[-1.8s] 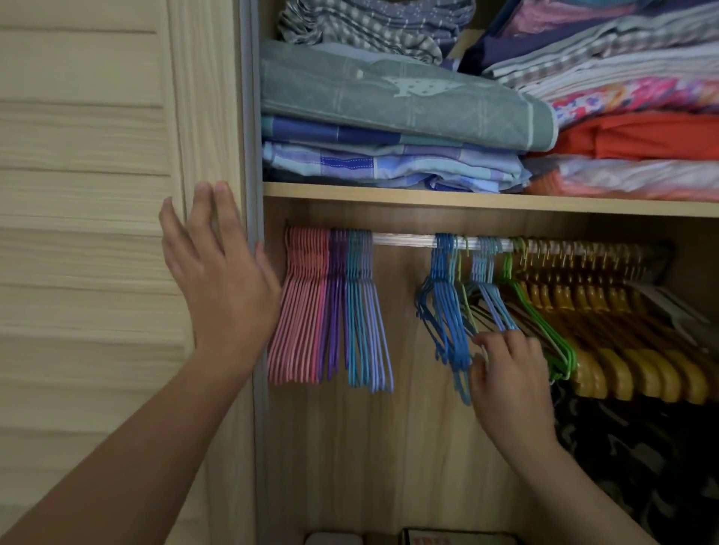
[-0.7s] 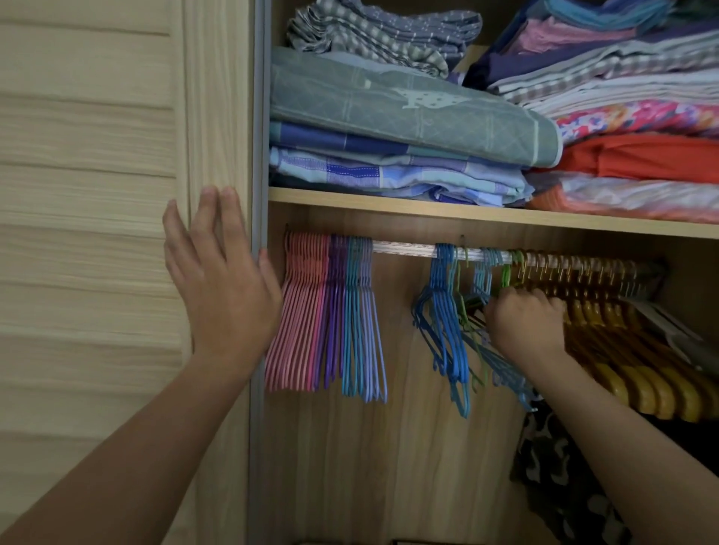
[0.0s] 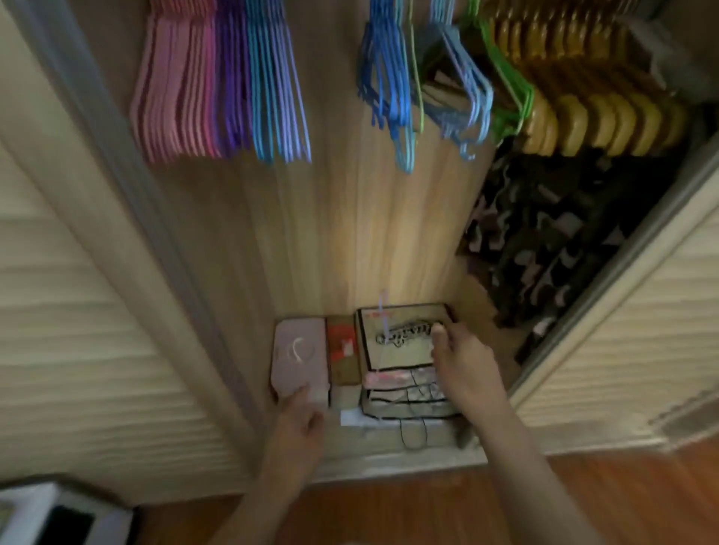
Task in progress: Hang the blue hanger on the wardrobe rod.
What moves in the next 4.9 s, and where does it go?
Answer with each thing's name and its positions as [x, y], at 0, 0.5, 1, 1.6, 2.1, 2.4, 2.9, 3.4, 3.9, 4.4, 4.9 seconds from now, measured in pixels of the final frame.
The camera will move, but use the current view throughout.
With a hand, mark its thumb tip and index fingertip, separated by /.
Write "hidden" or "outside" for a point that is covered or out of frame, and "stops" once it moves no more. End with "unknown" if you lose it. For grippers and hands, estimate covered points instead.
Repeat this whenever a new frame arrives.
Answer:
lavender-blue hanger: [393, 343] [353, 447] [324, 425] [349, 341] [354, 122] [328, 40] [298, 81] [308, 90] stops
left hand: [318, 409]/[314, 382] [312, 442]/[318, 472] [334, 378]/[339, 402] [373, 355]/[374, 351] [126, 33]/outside outside outside outside outside outside outside
right hand: [436, 324]/[440, 351] [473, 360]/[464, 392] [387, 428]/[388, 406] [384, 404]/[365, 409] [374, 144]/[347, 158] [328, 40]/[319, 71] [295, 85]/[288, 84] [367, 58]/[356, 49] [453, 106]/[473, 82] [486, 101]/[481, 91] [457, 41]/[454, 33]

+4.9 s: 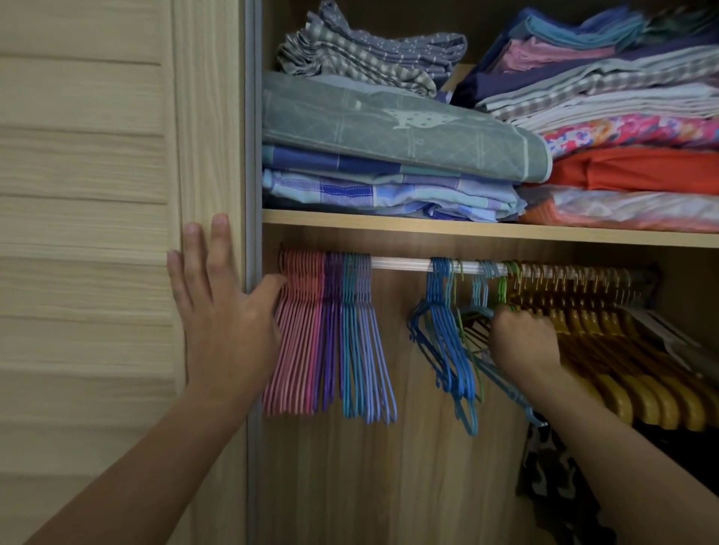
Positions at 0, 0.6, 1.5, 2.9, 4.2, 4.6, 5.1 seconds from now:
lavender-blue hanger: [490, 337] outside outside [406, 324] [382, 347] stops
left hand: [263, 294]/[270, 289] outside outside [254, 322]/[204, 265] stops
right hand: [501, 339]/[499, 336] outside outside [421, 346]/[407, 348] [495, 383]/[494, 372] [531, 387]/[532, 379] [520, 344]/[516, 348]

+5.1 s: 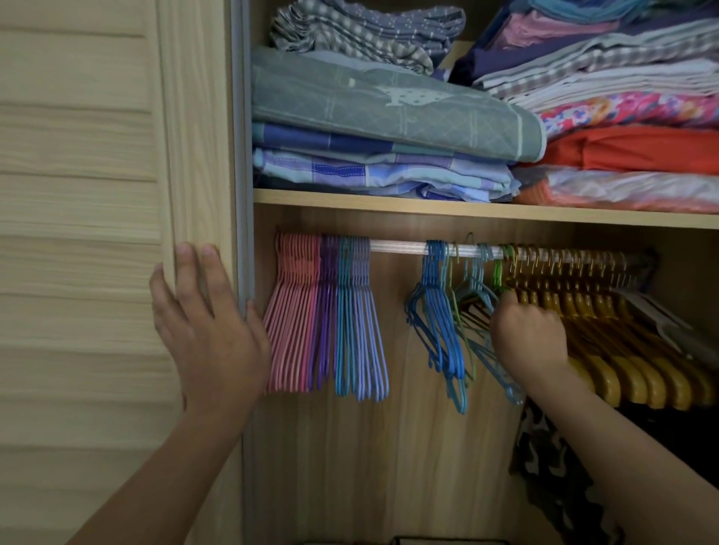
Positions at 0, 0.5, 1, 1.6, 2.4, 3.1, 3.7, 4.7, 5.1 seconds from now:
light turquoise hanger: [483, 320] [488, 377] outside outside outside [401, 311] [377, 325] stops
left hand: [243, 300]/[196, 247] [244, 294]/[195, 242] outside outside outside [250, 275]/[205, 212] [243, 268]/[196, 212] [275, 323]/[273, 305] [272, 331]/[269, 315]
right hand: [511, 324]/[507, 328] [519, 363]/[514, 369] outside outside outside [402, 341]/[392, 347] [380, 335]/[368, 342] [443, 350]/[451, 343] [454, 354]/[455, 342]

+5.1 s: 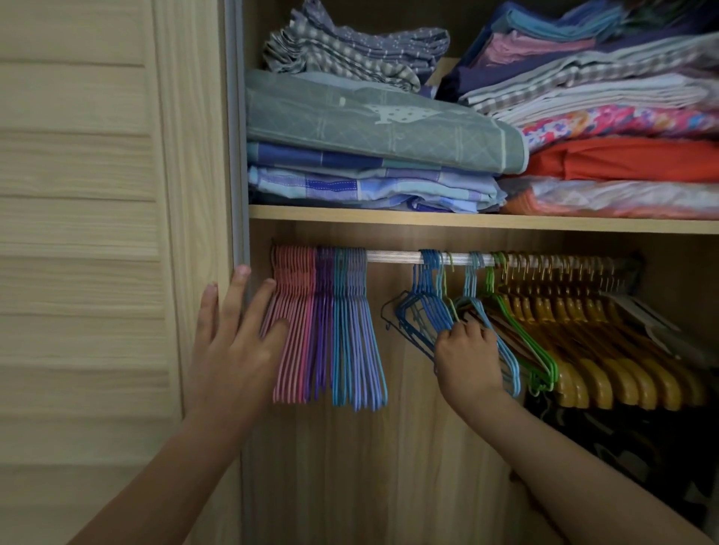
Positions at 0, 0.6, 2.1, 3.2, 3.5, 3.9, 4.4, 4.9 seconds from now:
blue hanger: [418, 326] [415, 324] outside [384, 329] [377, 330] [379, 337] stops
left hand: [270, 343]/[267, 327] [269, 338]/[268, 332] outside [254, 326]/[261, 319] [258, 322]/[264, 318] [255, 323]/[260, 316] [269, 329]/[262, 320] [276, 331]/[262, 330]
right hand: [450, 361]/[451, 349] [423, 327]/[423, 315] outside [394, 342]/[385, 355] [377, 337]/[370, 340] [402, 362]/[405, 352] [481, 380]/[485, 367] [483, 348]/[475, 340]

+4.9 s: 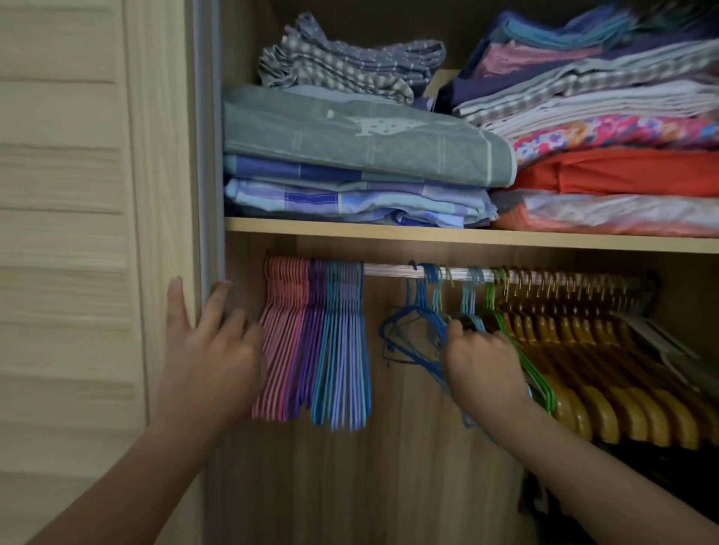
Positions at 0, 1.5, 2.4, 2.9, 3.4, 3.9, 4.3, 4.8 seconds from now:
blue hanger: [425, 331] outside [409, 457] [374, 343] [374, 346] [376, 353] stops
left hand: [246, 345]/[234, 343] outside [260, 448]/[266, 412] [209, 318]/[206, 260] [206, 319]/[206, 259] [210, 321]/[214, 263] [210, 327]/[221, 272] [210, 329]/[226, 276]
right hand: [471, 370]/[460, 361] outside [437, 514]/[410, 527] [382, 350]/[374, 363] [370, 367]/[373, 368] [447, 390]/[464, 375] [484, 395]/[483, 391] [433, 335]/[442, 355]

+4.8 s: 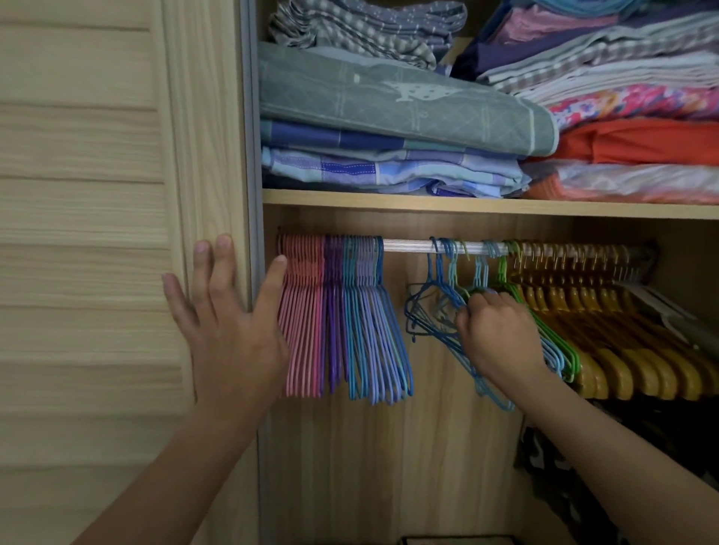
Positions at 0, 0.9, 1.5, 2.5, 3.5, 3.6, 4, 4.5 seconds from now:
blue hanger: [447, 315] outside outside outside [409, 299] [400, 293] [401, 291] [393, 310]
left hand: [258, 307]/[270, 251] [300, 481]/[320, 413] outside outside [286, 281]/[284, 269] [283, 280]/[283, 268] [278, 283]/[281, 268] [276, 277]/[282, 272]
right hand: [468, 307]/[477, 326] [457, 542]/outside outside outside [425, 313]/[418, 328] [416, 306]/[408, 320] [414, 313]/[413, 304] [411, 340]/[416, 333]

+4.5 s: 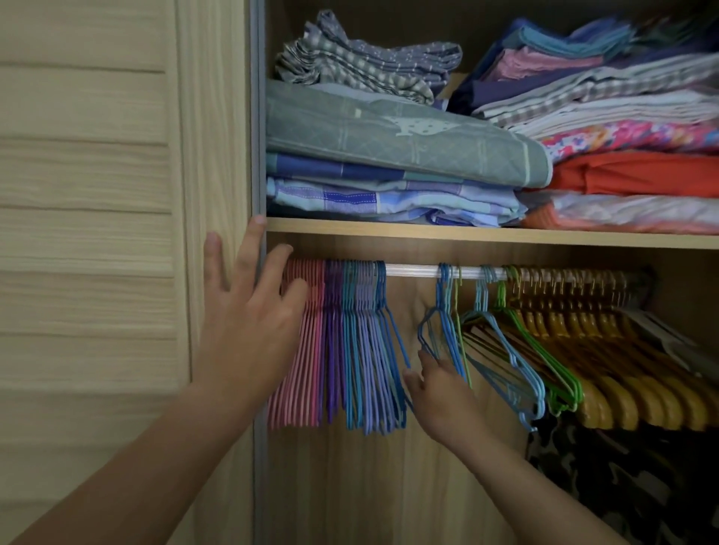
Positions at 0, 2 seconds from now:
blue hanger: [440, 331] outside
left hand: [278, 304]/[284, 299] outside
right hand: [412, 366]/[417, 359] outside

